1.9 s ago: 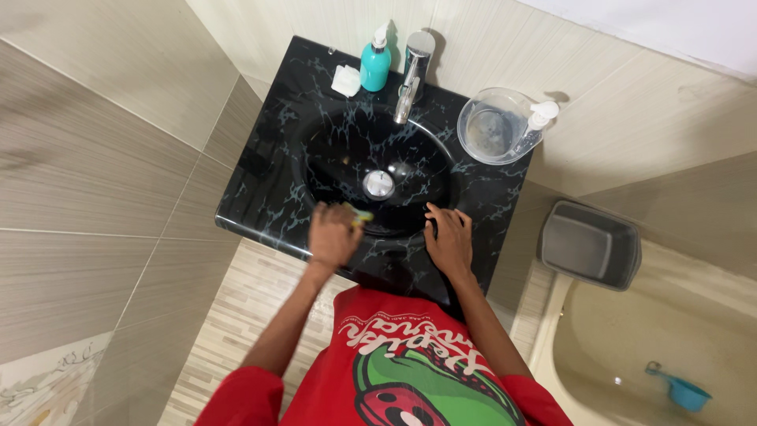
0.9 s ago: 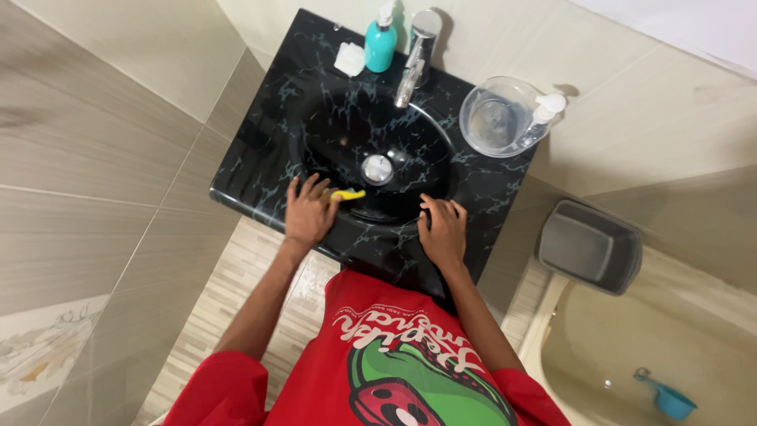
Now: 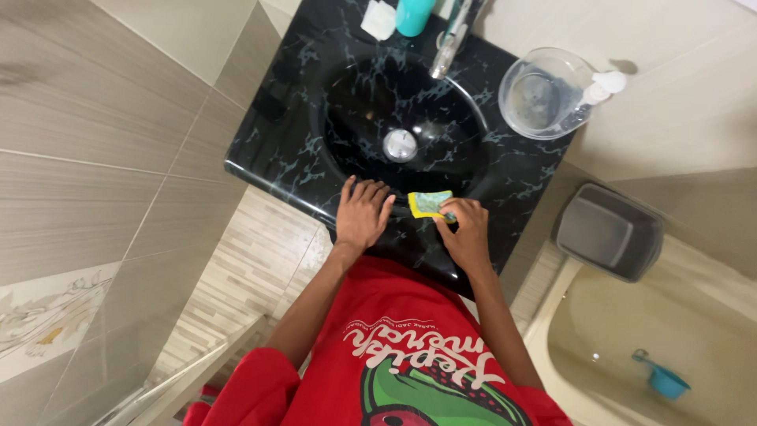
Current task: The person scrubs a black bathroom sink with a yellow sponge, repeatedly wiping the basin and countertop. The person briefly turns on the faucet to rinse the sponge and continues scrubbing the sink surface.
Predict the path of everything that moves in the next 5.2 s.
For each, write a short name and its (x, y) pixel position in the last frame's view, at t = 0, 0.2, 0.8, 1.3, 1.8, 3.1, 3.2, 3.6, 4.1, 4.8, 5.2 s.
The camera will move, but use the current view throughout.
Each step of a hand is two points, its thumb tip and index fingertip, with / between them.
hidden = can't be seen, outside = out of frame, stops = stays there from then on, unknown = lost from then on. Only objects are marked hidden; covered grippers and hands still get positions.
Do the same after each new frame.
yellow and green sponge: (431, 205) (417, 194) (407, 191) (361, 179) (363, 110) (335, 179) (332, 171) (447, 125) (329, 144) (427, 126) (341, 170)
left hand: (392, 197)/(386, 186) (388, 194)/(386, 189) (342, 170)/(342, 169) (321, 145)/(327, 135) (311, 132)/(317, 108) stops
right hand: (435, 219)/(441, 211) (422, 207)/(421, 195) (407, 197)/(412, 191) (361, 187)/(367, 182) (355, 115)/(360, 115) (335, 179)/(342, 187) (331, 172)/(335, 179) (434, 118)/(441, 117) (325, 148)/(331, 156) (441, 127)/(438, 127) (337, 171)/(346, 171)

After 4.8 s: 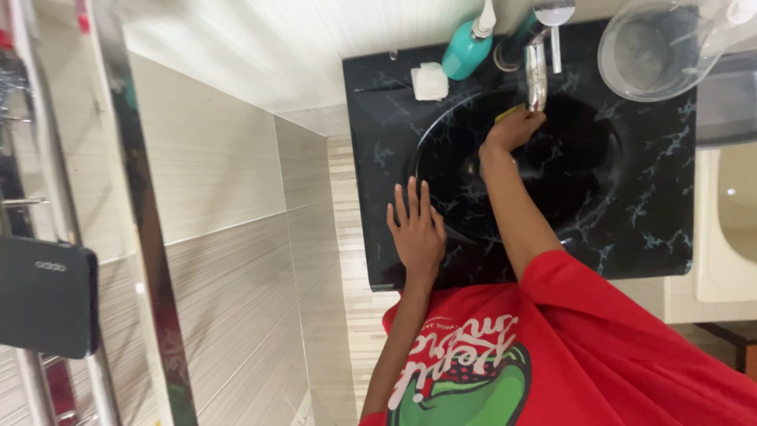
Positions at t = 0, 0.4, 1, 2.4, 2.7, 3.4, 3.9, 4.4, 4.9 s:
yellow and green sponge: (509, 115) (463, 214) (534, 117) (514, 213) (538, 118) (517, 216) (543, 202) (578, 193) (486, 205)
left hand: (431, 209)/(424, 183) (432, 208)/(424, 182) (434, 208)/(426, 183) (437, 208)/(429, 180) (435, 207)/(427, 180) (462, 207)/(442, 186) (544, 213)/(533, 198) (585, 213)/(573, 190) (498, 214)/(485, 199)
right hand: (527, 109)/(520, 109) (463, 219)/(463, 211) (546, 134)/(542, 120) (519, 226)/(520, 214) (548, 134)/(544, 119) (527, 228)/(523, 219) (591, 212)/(586, 200) (591, 206)/(594, 183) (593, 200)/(594, 177)

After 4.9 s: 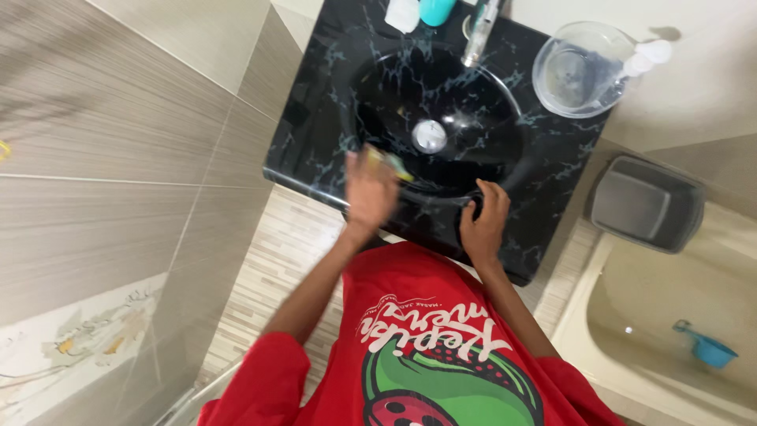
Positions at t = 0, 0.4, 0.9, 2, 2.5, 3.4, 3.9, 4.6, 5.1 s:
yellow and green sponge: (388, 163) (364, 138) (402, 181) (431, 180) (372, 154) (402, 179) (478, 177) (509, 176) (458, 187)
left hand: (394, 177)/(390, 159) (358, 158)/(368, 140) (392, 190)/(397, 180) (429, 191)/(430, 181) (377, 163)/(375, 155) (395, 193)/(400, 182) (402, 190)/(406, 183) (406, 181)/(405, 175) (405, 180)/(402, 177)
right hand: (472, 202)/(479, 180) (471, 197)/(483, 178) (449, 197)/(465, 179) (459, 207)/(467, 186) (454, 209)/(459, 190) (401, 209)/(410, 180) (485, 189)/(483, 183) (504, 192)/(511, 183) (460, 199)/(465, 185)

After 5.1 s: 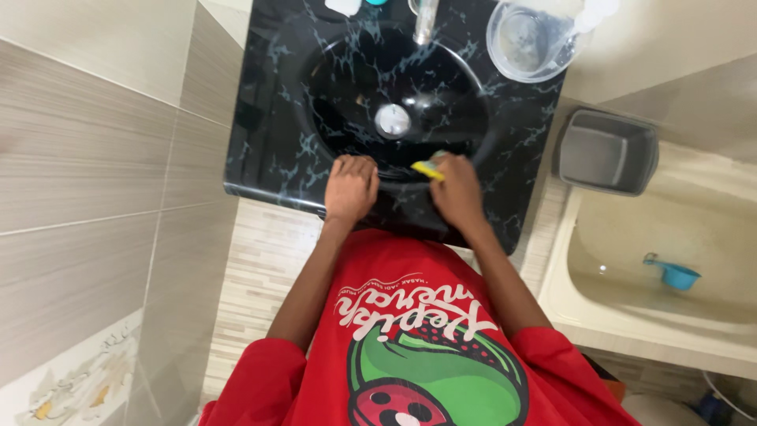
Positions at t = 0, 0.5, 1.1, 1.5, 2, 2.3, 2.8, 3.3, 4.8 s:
yellow and green sponge: (431, 168) (368, 163) (329, 102) (340, 158) (349, 77) (334, 148) (373, 74) (329, 149) (331, 114)
left hand: (377, 170)/(373, 167) (336, 151)/(338, 145) (299, 125)/(296, 99) stops
right hand: (434, 180)/(437, 165) (375, 177)/(361, 159) (324, 121)/(329, 97) (344, 169)/(340, 156) (346, 76)/(351, 68) (334, 155)/(338, 144) (370, 79)/(374, 68) (330, 148)/(330, 142) (334, 121)/(332, 106)

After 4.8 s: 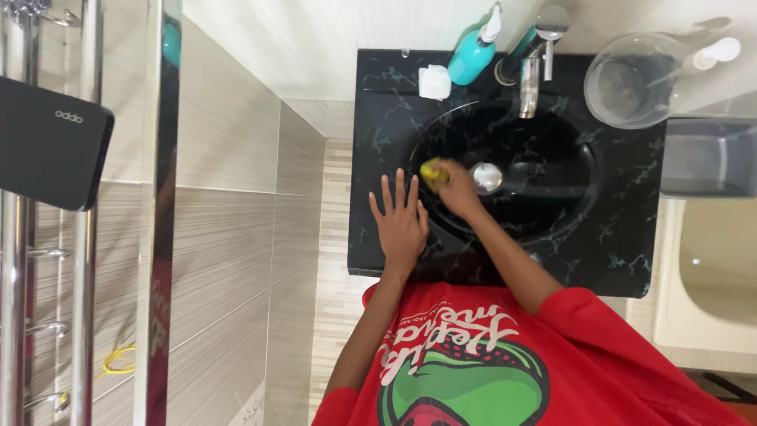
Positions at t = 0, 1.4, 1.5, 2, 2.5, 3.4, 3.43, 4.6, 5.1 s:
yellow and green sponge: (433, 174) (569, 204) (571, 196) (556, 176) (502, 105) (571, 138) (579, 151) (541, 115) (586, 173)
left hand: (420, 204)/(414, 177) (571, 222)/(554, 202) (580, 211)/(560, 192) (582, 196)/(553, 177) (539, 105)/(502, 105) (596, 161)/(570, 142) (595, 169)/(573, 150) (581, 119)/(538, 109) (598, 194)/(580, 171)
right hand: (437, 180)/(432, 166) (581, 233)/(579, 210) (599, 226)/(602, 200) (610, 214)/(612, 199) (606, 221)/(608, 208) (609, 220)/(611, 207) (610, 220)/(612, 207) (623, 215)/(629, 193) (617, 218)/(623, 202)

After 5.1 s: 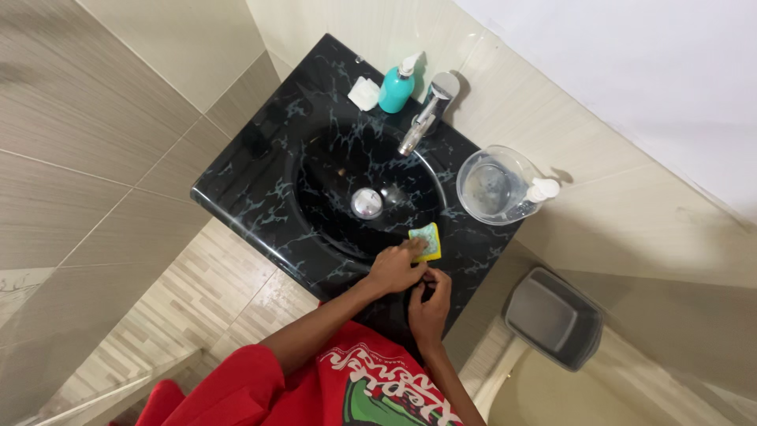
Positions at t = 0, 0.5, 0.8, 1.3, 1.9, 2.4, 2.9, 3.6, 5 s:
yellow and green sponge: (425, 243) (400, 171) (414, 252) (408, 258) (364, 237) (331, 190) (373, 222) (347, 219) (381, 243)
left hand: (423, 263)/(423, 240) (421, 184)/(404, 174) (416, 268)/(413, 254) (415, 274)/(407, 258) (359, 238)/(353, 235) (306, 197)/(314, 186) (306, 193)/(312, 183) (329, 212)/(330, 208) (332, 220)/(330, 215)
right hand: (420, 283)/(428, 269) (422, 284)/(431, 268) (426, 285)/(436, 269) (426, 275)/(435, 260) (388, 251)/(396, 237) (320, 199)/(331, 191) (370, 227)/(384, 218) (344, 217)/(350, 210) (379, 250)/(384, 232)

